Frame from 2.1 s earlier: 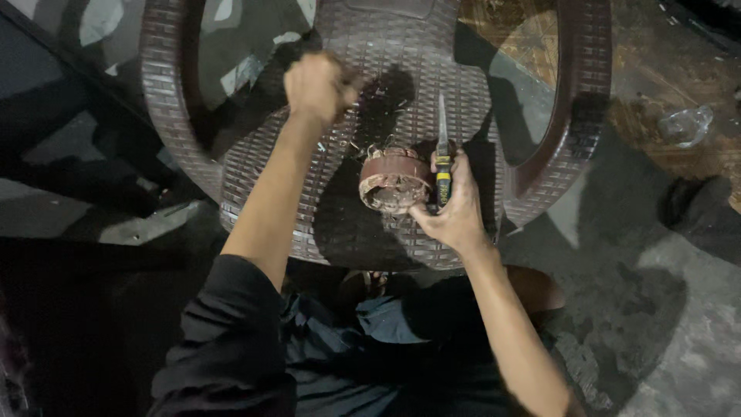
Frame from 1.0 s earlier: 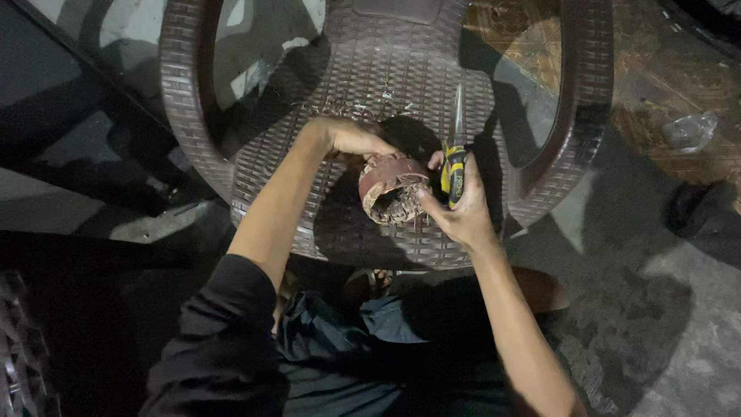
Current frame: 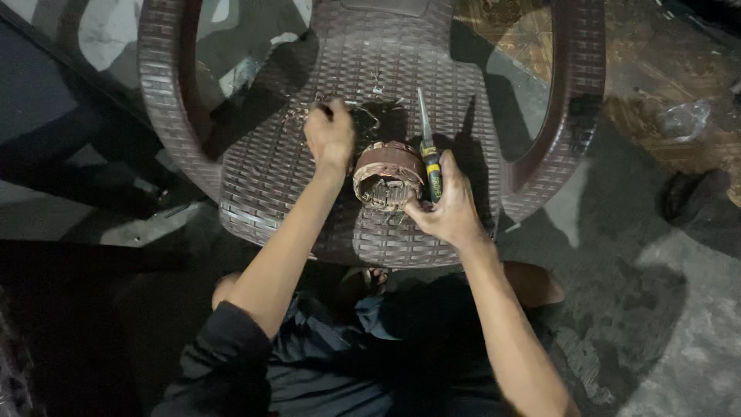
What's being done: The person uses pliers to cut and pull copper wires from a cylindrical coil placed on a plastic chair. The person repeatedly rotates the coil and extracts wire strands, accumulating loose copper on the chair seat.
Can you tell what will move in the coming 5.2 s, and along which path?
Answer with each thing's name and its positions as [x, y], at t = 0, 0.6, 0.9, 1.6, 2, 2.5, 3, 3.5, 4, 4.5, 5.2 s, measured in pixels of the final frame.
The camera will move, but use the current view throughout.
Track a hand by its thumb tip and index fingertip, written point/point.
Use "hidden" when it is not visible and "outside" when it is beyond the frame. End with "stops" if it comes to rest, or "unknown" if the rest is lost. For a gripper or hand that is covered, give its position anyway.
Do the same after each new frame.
cylindrical copper-wound motor coil: [389, 176] [394, 178] [398, 178] [412, 168] [404, 169] [397, 174] [387, 171] stops
yellow and black long-nose pliers: [430, 153] [436, 152] [441, 151] [461, 141] [448, 144] [433, 156] [435, 166] [415, 215] [400, 219] [388, 201] [383, 203]
left hand: [336, 99]/[336, 110] [325, 104]/[327, 122] [351, 120]/[345, 94] [359, 166]/[354, 155] [358, 157]/[360, 142] [346, 161]/[366, 123] [386, 171]/[369, 144] [360, 152]/[363, 145] [357, 152]/[362, 144] [363, 157]/[365, 141] [368, 159]/[366, 143]
right hand: [408, 196]/[447, 146] [415, 192]/[450, 145] [422, 189]/[441, 160] [437, 177]/[441, 144] [428, 181]/[431, 148] [415, 188]/[432, 161] [419, 178]/[435, 160] [423, 247]/[434, 221] [412, 255]/[420, 221] [399, 234]/[411, 207] [380, 221]/[408, 201]

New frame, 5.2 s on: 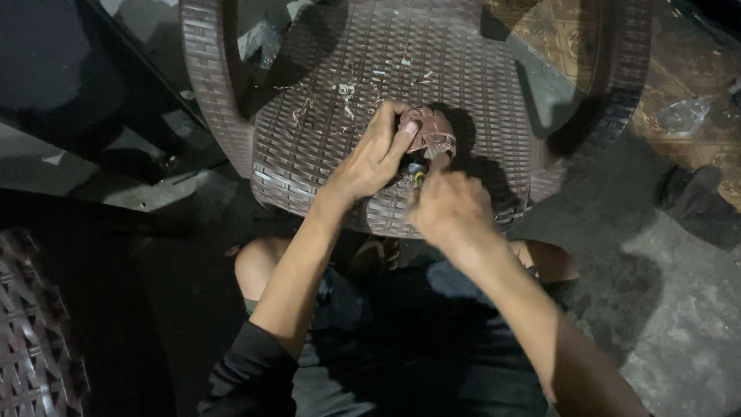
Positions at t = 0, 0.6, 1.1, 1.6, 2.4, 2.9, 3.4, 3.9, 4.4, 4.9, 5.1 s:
yellow and black long-nose pliers: [418, 175] [429, 176] [433, 180] [431, 180] [418, 191] [419, 184] [428, 195] [427, 203] [440, 208] [425, 196] [424, 192]
left hand: [412, 127]/[407, 112] [408, 126]/[405, 117] [409, 130]/[405, 118] [413, 129]/[407, 118] [411, 132]/[406, 116] [411, 131]/[404, 117] [402, 122]/[399, 119] [407, 126]/[396, 120] [407, 129]/[399, 121] [407, 127]/[398, 121] [398, 121]/[393, 119]
right hand: [416, 192]/[442, 174] [443, 171]/[429, 185] [440, 185]/[425, 198] [453, 191]/[423, 208] [419, 221]/[437, 189] [413, 206]/[436, 172] [453, 212]/[433, 216] [432, 227]/[440, 198] [448, 225]/[448, 204] [426, 211]/[441, 183] [429, 210]/[417, 207]

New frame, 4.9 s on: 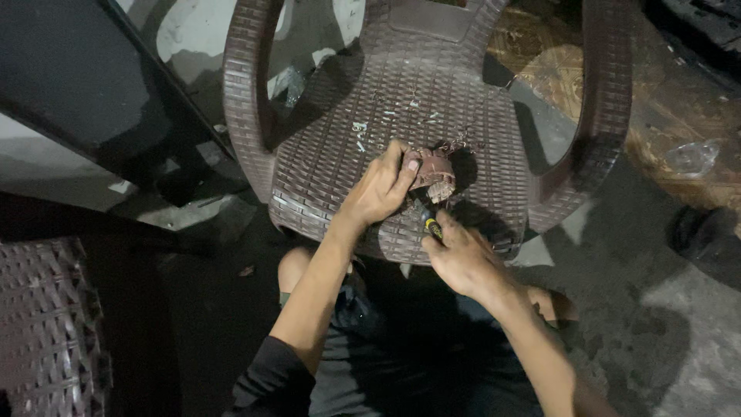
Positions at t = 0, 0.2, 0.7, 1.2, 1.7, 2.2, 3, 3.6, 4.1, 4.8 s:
cylindrical copper-wound motor coil: [427, 175] [425, 170] [423, 177] [426, 176] [414, 169] stops
yellow and black long-nose pliers: [430, 222] [429, 219] [426, 222] [420, 230] [423, 213] [427, 212] [434, 221] [437, 210] [446, 228] [446, 244]
left hand: [413, 160]/[406, 153] [406, 154]/[402, 151] [402, 155]/[407, 152] [445, 153]/[414, 158] [399, 148]/[392, 151] [399, 152]/[391, 155] [397, 153]/[393, 154] [398, 149]/[392, 138] [393, 145]/[391, 149] [391, 141]/[388, 150]
right hand: [430, 236]/[446, 211] [433, 236]/[422, 233] [430, 242]/[422, 236] [414, 246]/[436, 220] [416, 231]/[434, 195] [437, 231]/[429, 230] [458, 240]/[442, 240] [459, 235]/[443, 234] [454, 252]/[440, 234] [456, 263]/[445, 245]

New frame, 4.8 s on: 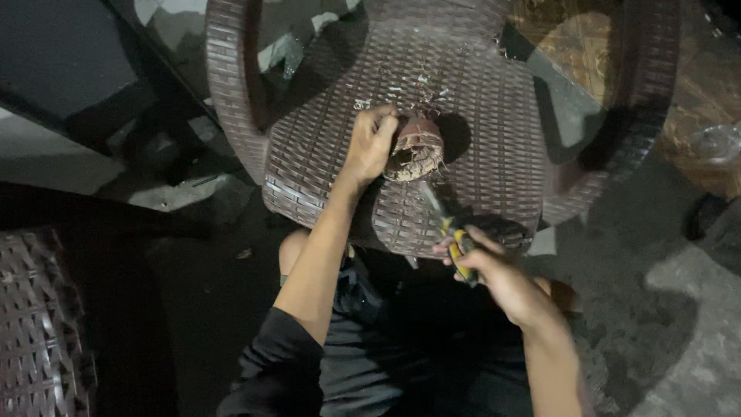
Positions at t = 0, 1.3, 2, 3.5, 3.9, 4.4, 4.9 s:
yellow and black long-nose pliers: [453, 233] [408, 190] [408, 179] [431, 198] [442, 195] [463, 204] [460, 203]
left hand: [395, 120]/[391, 129] [379, 106]/[385, 103] [412, 108]/[402, 107] [400, 114]/[398, 115] [410, 111]/[404, 115] [429, 132]/[410, 106] [428, 129]/[411, 106]
right hand: [463, 254]/[451, 233] [395, 216]/[420, 182] [400, 194]/[424, 169] [441, 224]/[435, 223] [442, 220]/[436, 222] [470, 224]/[459, 212] [460, 237]/[474, 201]

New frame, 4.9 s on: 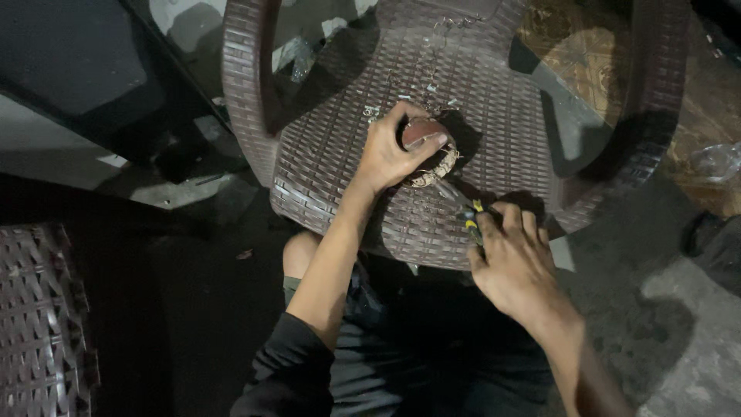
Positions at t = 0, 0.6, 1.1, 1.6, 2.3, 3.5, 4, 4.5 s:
yellow and black long-nose pliers: [470, 213] [441, 205] [457, 199] [455, 213] [476, 218] [433, 194] [444, 184] [441, 185]
right hand: [469, 246]/[484, 211] [436, 228]/[458, 198] [480, 211]/[470, 212] [469, 246]/[464, 240] [479, 236]/[483, 209] [429, 205]/[439, 194] [470, 184]/[444, 194] [458, 188]/[438, 205]

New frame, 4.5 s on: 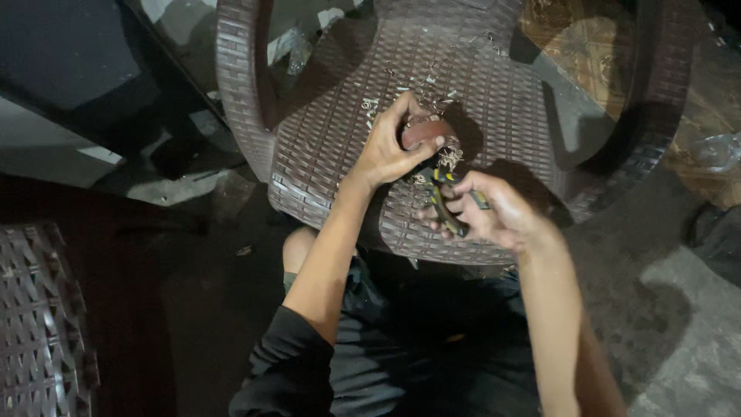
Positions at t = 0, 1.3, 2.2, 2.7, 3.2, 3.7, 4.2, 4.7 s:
yellow and black long-nose pliers: [442, 180] [453, 203] [442, 171] [445, 162] [435, 168] [434, 165] [445, 171] [442, 180]
left hand: [440, 142]/[418, 119] [437, 133]/[417, 112] [437, 142]/[417, 118] [440, 141]/[418, 118] [416, 114]/[411, 117] [397, 108]/[396, 110] [428, 110]/[408, 122] [411, 98]/[409, 115]
right hand: [460, 183]/[439, 200] [454, 225]/[464, 187] [470, 172]/[448, 181] [475, 168]/[448, 158] [463, 175]/[442, 179] [447, 180]/[435, 185] [463, 178]/[434, 190] [442, 195]/[461, 167]

